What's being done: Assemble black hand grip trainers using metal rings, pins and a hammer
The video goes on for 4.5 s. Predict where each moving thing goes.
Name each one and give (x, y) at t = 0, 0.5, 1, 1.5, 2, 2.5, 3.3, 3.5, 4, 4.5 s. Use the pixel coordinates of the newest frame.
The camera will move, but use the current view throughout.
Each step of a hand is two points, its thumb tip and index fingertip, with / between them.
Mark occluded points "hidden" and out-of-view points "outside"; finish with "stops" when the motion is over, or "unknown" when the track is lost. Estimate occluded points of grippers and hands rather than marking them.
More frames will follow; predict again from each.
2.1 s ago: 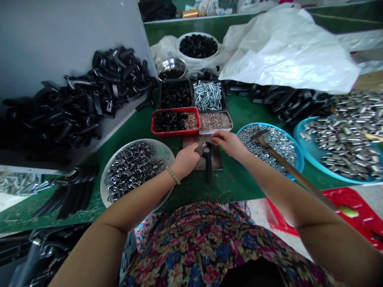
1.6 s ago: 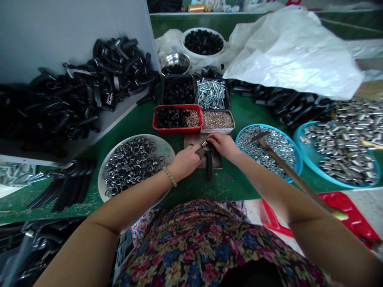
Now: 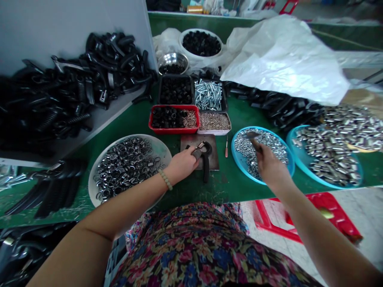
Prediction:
wooden-handled hammer: (275, 172) (239, 153) (236, 156) (253, 164) (252, 168) (252, 171) (235, 167) (228, 166) (279, 174) (279, 174)
black hand grip trainer: (203, 155) (203, 154) (203, 155) (202, 156) (207, 155) (207, 155) (203, 157) (202, 154) (203, 154) (220, 154)
left hand: (199, 159)/(197, 155) (198, 159)/(198, 155) (197, 150)/(195, 145) (213, 115)/(210, 117) (207, 143)/(206, 143) (206, 153)/(202, 151) (191, 173)/(197, 162) (190, 162)/(192, 154) (187, 114)/(188, 115) (193, 139)/(193, 137)
right hand: (254, 153)/(255, 144) (224, 147)/(221, 135) (224, 151)/(219, 139) (245, 152)/(243, 140) (242, 157)/(239, 148) (243, 160)/(239, 150) (224, 163)/(218, 148) (225, 165)/(220, 152) (222, 157)/(228, 157) (230, 149)/(225, 160)

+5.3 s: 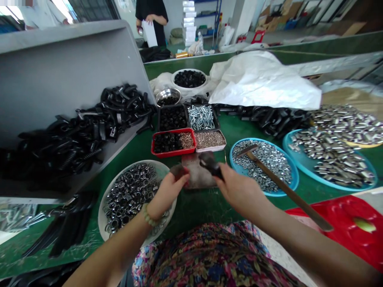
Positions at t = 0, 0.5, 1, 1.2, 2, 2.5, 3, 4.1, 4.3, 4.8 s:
black hand grip trainer: (213, 167) (69, 198) hidden hidden hidden hidden hidden hidden hidden hidden
silver bolt: hidden hidden hidden (203, 124) (212, 160) (202, 178) (197, 177) (277, 173) (269, 173) (257, 175)
black plastic knob: hidden hidden hidden hidden (206, 156) (201, 179) (198, 185) (279, 181) (272, 179) (260, 184)
left hand: (192, 179)/(191, 173) (92, 193)/(95, 186) unknown
right hand: (216, 177)/(218, 174) (199, 123)/(203, 128) (202, 115)/(208, 117) (202, 125)/(204, 124) (212, 163)/(211, 161) (206, 178)/(207, 169) (199, 188)/(195, 182) (280, 183)/(278, 176) (273, 183)/(271, 176) (262, 187)/(260, 180)

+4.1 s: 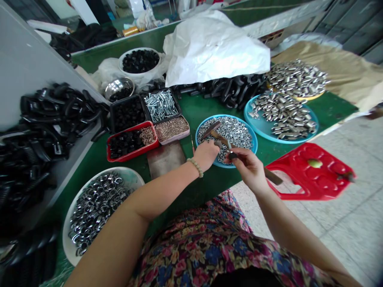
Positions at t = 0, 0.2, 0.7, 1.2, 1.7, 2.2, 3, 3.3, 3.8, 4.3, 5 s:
silver bolt: (230, 149) (223, 151) (210, 158) (176, 178) (162, 177) (168, 171) (168, 180) (170, 177) (176, 168) (172, 173) (174, 171)
black plastic knob: (232, 156) (226, 157) (213, 166) (182, 183) (180, 179) (178, 173) (180, 181) (180, 181) (185, 172) (180, 176) (183, 175)
small silver nut: hidden hidden hidden (175, 175) (162, 177) (169, 171) (167, 181) (169, 178) (173, 167) (170, 172) (171, 170)
left hand: (215, 149)/(215, 150) (215, 150)/(215, 153) (206, 147)/(206, 146) (175, 172)/(177, 167) (160, 173)/(163, 170) (158, 168)/(164, 163) (164, 177)/(169, 172) (164, 178)/(167, 177) (153, 175)/(165, 169) (164, 167)/(172, 159) (159, 170)/(170, 163)
right hand: (233, 159)/(232, 152) (227, 160)/(225, 154) (215, 168)/(213, 162) (187, 182)/(177, 180) (176, 181)/(168, 179) (179, 176)/(177, 169) (181, 186)/(177, 175) (181, 184)/(177, 178) (184, 177)/(183, 170) (181, 176)/(179, 173) (183, 176)/(182, 171)

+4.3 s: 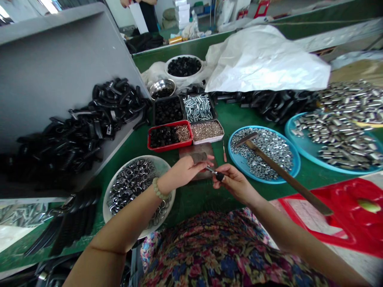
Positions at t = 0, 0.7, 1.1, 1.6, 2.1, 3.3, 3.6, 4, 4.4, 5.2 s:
silver bolt: (212, 171) (216, 170) (213, 170) (216, 165) (203, 171) (208, 179) (210, 172) (210, 170) (208, 171) hidden
black plastic knob: (220, 176) (226, 175) (222, 176) (223, 171) (210, 179) (218, 184) (217, 180) (217, 177) (213, 179) (214, 187)
small silver nut: (210, 170) (214, 168) (211, 168) (213, 163) (200, 168) (206, 176) (210, 170) (208, 168) (207, 170) hidden
black plastic grip handle: hidden hidden hidden hidden (173, 160) (184, 180) (188, 176) (194, 176) (189, 178) (199, 180)
left hand: (208, 164)/(213, 159) (200, 165)/(213, 162) (206, 165)/(216, 159) (146, 124)/(146, 120) (186, 155)/(182, 153) (194, 167)/(201, 162) (202, 170)/(195, 162) (208, 170)/(199, 162) (203, 171)/(193, 165) (213, 192)/(206, 177)
right hand: (221, 177)/(218, 174) (228, 176)/(223, 172) (222, 175)/(217, 171) (226, 171)/(223, 167) (215, 181)/(206, 176) (219, 185)/(215, 182) (220, 182)/(213, 176) (218, 179)/(217, 175) (216, 182)/(211, 175) (217, 187)/(214, 176)

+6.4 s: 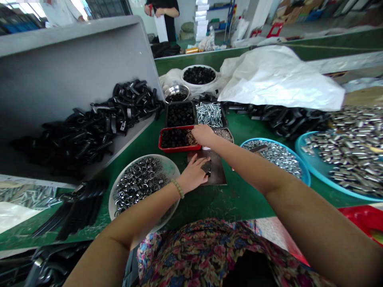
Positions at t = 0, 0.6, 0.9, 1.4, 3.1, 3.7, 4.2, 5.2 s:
black plastic grip handle: (206, 167) (208, 168) (208, 168) (208, 168) (206, 162) (200, 160) (202, 163) (210, 161)
silver coil spring: hidden hidden hidden hidden hidden (246, 157) (210, 159) (219, 160)
left hand: (208, 176)/(213, 163) (207, 175)/(208, 161) (206, 175)/(207, 161) (208, 176)/(206, 159) (211, 153)/(206, 147) (210, 159)/(197, 151) (214, 167)/(200, 147) (222, 164)/(219, 154)
right hand: (195, 134)/(194, 135) (217, 160)/(209, 159) (219, 167)/(215, 166) (209, 162)/(209, 164) (307, 146)/(304, 148) (246, 159)/(248, 155) (215, 159)/(215, 156) (228, 162)/(226, 160)

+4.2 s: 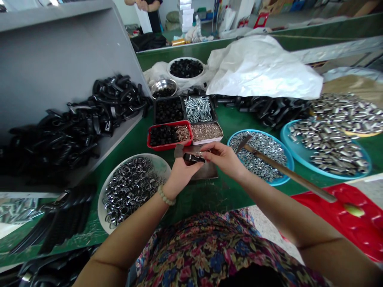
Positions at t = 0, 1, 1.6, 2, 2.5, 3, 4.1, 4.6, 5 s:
black plastic grip handle: (191, 159) (199, 156) (196, 165) (200, 165) (193, 181) hidden (186, 167) (188, 172) (188, 172)
silver coil spring: (199, 154) (208, 155) (193, 152) (191, 149) (190, 156) hidden (195, 160) (197, 168) (197, 168)
black hooked grip handle: hidden hidden hidden (355, 88) (219, 168) (222, 182) (202, 156) (191, 159) (191, 159)
left hand: (203, 162)/(188, 143) (210, 159)/(207, 148) (202, 155)/(197, 157) (196, 152)/(195, 156) (193, 160)/(192, 162) unknown
right hand: (203, 154)/(202, 151) (215, 156)/(213, 154) (315, 108)/(313, 108) (360, 92)/(348, 88) (214, 141)/(209, 153) (200, 151)/(207, 166) (197, 136)/(194, 145) (185, 129)/(185, 130) (187, 132)/(187, 130)

